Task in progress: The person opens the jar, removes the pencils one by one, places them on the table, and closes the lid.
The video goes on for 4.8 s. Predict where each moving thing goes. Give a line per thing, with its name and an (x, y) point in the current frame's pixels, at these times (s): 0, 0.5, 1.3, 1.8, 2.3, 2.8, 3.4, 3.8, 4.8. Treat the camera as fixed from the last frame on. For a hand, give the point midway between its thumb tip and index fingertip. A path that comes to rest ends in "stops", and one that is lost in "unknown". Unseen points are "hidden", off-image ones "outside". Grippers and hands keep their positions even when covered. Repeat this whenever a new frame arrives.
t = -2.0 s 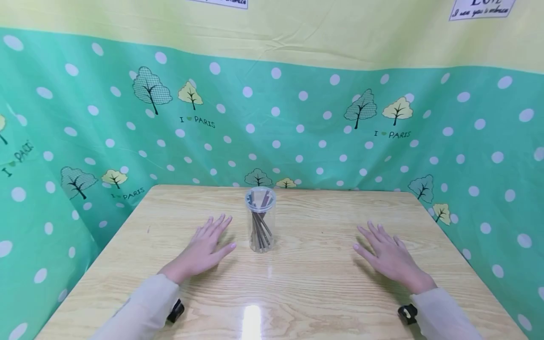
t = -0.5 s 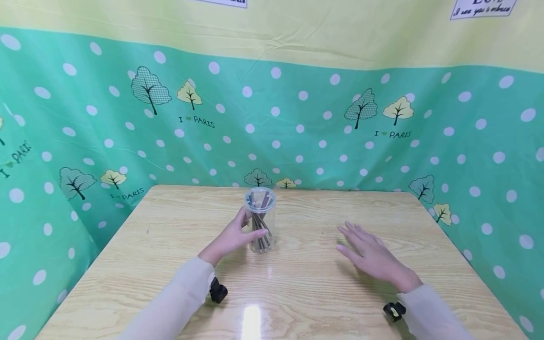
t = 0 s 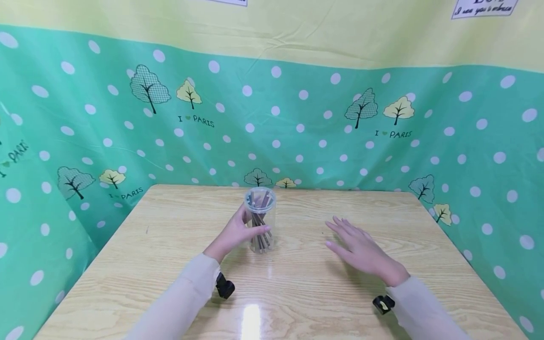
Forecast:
right hand: (326, 233) (311, 225) (277, 206) (261, 203) (251, 199) stops

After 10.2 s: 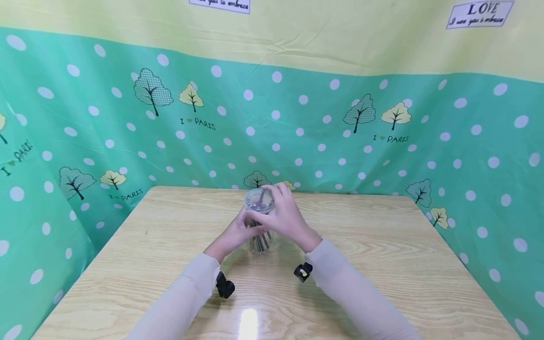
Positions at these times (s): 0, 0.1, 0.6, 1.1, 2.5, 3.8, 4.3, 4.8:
clear plastic jar lid: (259, 200) (259, 200) (260, 200) (259, 200) (259, 200) (266, 204) (278, 215) (283, 234)
right hand: (251, 201) (251, 202) (253, 200) (251, 200) (252, 201) (264, 205) (272, 215) (278, 235)

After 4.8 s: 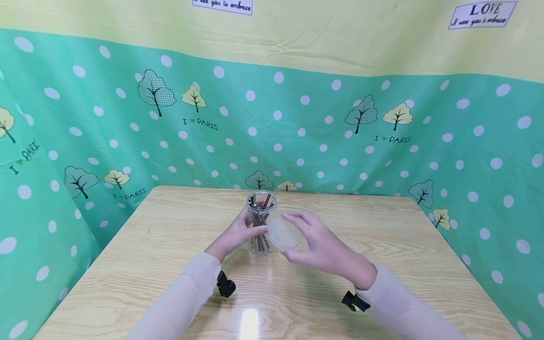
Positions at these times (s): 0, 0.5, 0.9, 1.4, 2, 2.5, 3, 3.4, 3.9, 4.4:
clear plastic jar lid: (284, 233) (282, 255) (280, 265) (275, 268) (270, 269) stops
right hand: (279, 235) (276, 257) (275, 265) (269, 270) (265, 271) (264, 268) (271, 254) (276, 239) (276, 218) (261, 212)

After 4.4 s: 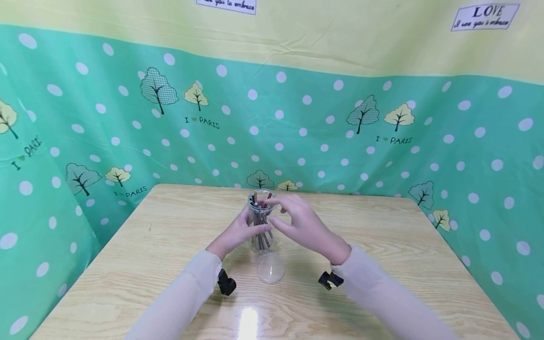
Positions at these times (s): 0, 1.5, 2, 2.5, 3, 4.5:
dark striped pencil: hidden hidden (263, 218) (267, 209) (273, 199) (312, 196)
right hand: (263, 211) (256, 208) (260, 196) (270, 183) (284, 169) (319, 161)

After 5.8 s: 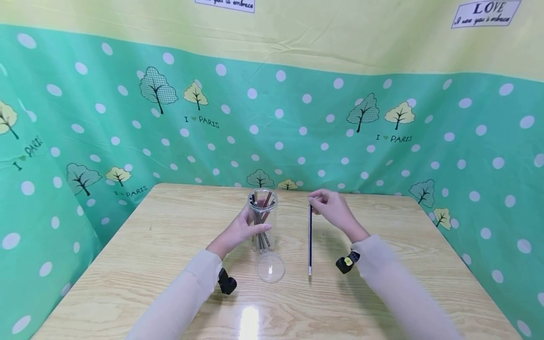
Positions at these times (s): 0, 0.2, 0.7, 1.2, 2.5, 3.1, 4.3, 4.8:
dark striped pencil: (310, 240) (308, 245) (304, 252) stops
right hand: (306, 199) (303, 207) (298, 217) (299, 223) (297, 227) (296, 220) (269, 197) (254, 202)

